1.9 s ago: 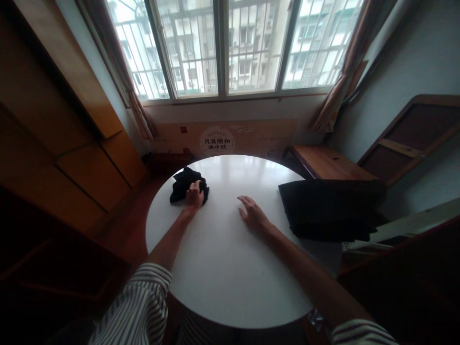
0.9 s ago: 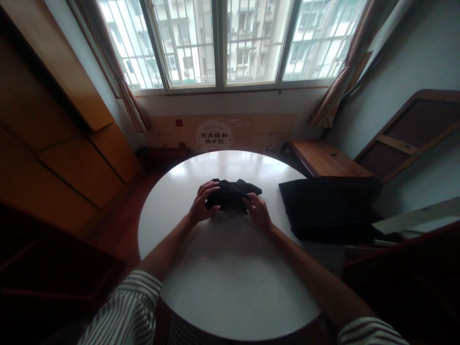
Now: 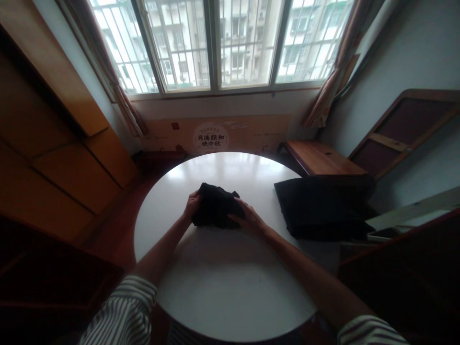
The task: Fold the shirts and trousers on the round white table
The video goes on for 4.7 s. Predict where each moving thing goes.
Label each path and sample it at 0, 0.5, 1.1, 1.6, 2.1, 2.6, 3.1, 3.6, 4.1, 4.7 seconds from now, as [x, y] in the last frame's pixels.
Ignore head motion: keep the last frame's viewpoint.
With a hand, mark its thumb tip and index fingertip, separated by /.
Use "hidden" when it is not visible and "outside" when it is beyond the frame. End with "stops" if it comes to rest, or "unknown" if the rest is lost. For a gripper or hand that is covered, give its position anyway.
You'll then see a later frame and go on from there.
black polo shirt: [216, 206] [227, 202] [225, 208] [217, 218] [213, 211] [213, 197] [210, 198] [212, 206] [216, 225] [218, 231]
left hand: [206, 192]/[208, 193] [206, 191]/[209, 191] [213, 201]/[211, 190] [197, 196]/[198, 191] [130, 150]/[131, 149] unknown
right hand: [230, 215]/[230, 199] [239, 204]/[238, 190] [244, 198]/[251, 182] [240, 208]/[238, 206] [264, 179]/[255, 170] [255, 155]/[254, 153] [211, 224]/[228, 229] [272, 200]/[268, 205] [257, 251]/[256, 224] [278, 230]/[272, 218]

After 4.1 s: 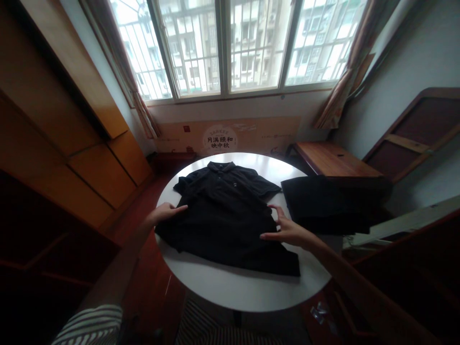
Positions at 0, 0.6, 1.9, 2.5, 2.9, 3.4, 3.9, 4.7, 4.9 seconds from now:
black polo shirt: [225, 217] [227, 220] [226, 231] [226, 215] [227, 214] [228, 207] [226, 206] [225, 222] [225, 222]
left hand: [186, 208]/[178, 213] [174, 218]/[172, 222] [217, 187]/[215, 181] [219, 175]/[218, 170] [218, 182]/[219, 179] [190, 245]/[200, 239] [195, 243]/[194, 229] [151, 268]/[164, 263] [170, 225]/[171, 228]
right hand: [263, 238]/[262, 216] [282, 220]/[278, 211] [225, 190]/[228, 184] [228, 177]/[230, 171] [229, 189]/[232, 181] [261, 263]/[252, 244] [263, 246]/[260, 243] [287, 272]/[290, 275] [253, 255]/[257, 255]

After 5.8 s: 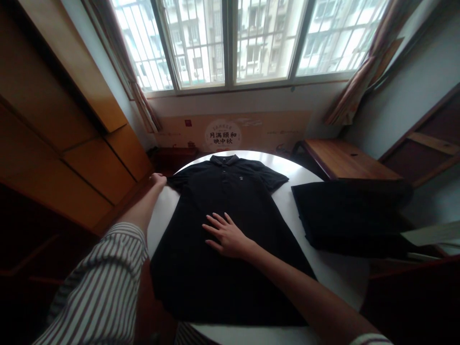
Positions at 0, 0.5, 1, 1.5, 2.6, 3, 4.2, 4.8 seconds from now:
left hand: [168, 174]/[167, 173] [205, 182]/[200, 175] unknown

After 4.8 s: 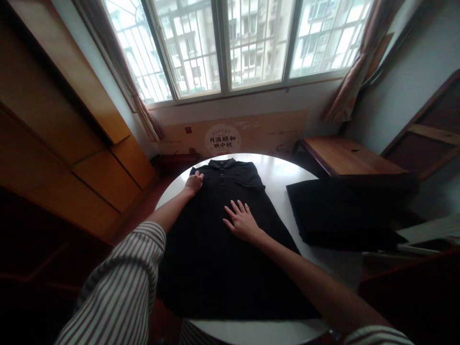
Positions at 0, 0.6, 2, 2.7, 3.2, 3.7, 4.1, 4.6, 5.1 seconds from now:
black polo shirt: [223, 236] [221, 236] [227, 232] [227, 234] [226, 235] [226, 238] [229, 231] [229, 233] [224, 250]
left hand: [201, 181]/[202, 178] [196, 194]/[191, 185] [179, 225]/[173, 232] [156, 280]/[146, 292] [152, 270]/[146, 285] [189, 182]/[186, 184] [199, 172]/[195, 172] [194, 160]/[194, 159] [156, 235]/[159, 236]

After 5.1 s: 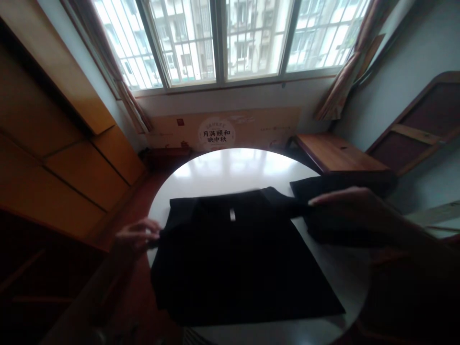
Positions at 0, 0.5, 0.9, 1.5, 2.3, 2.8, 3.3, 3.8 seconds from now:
black polo shirt: [234, 254] [235, 262] [235, 258] [231, 232] [231, 223] [229, 222] [232, 222] [231, 226]
left hand: [156, 241]/[159, 242] [159, 225]/[166, 221] [179, 211]/[176, 211] [182, 184]/[179, 188] [186, 213]/[181, 221] [189, 204]/[183, 210] unknown
right hand: [318, 208]/[311, 204] [299, 220]/[289, 217] [264, 199]/[271, 200] [273, 173]/[271, 182] [293, 213]/[284, 202] [239, 258]/[239, 242] [218, 263]/[213, 260] [260, 180]/[260, 182]

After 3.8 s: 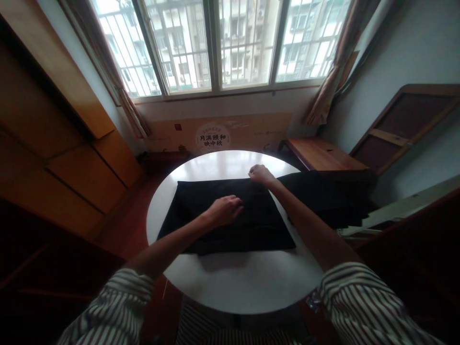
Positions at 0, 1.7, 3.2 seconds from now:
left hand: [243, 209]/[240, 204] [276, 241]/[279, 239] [171, 220]/[171, 213]
right hand: [248, 176]/[249, 179] [257, 182]/[255, 177] [178, 194]/[179, 191]

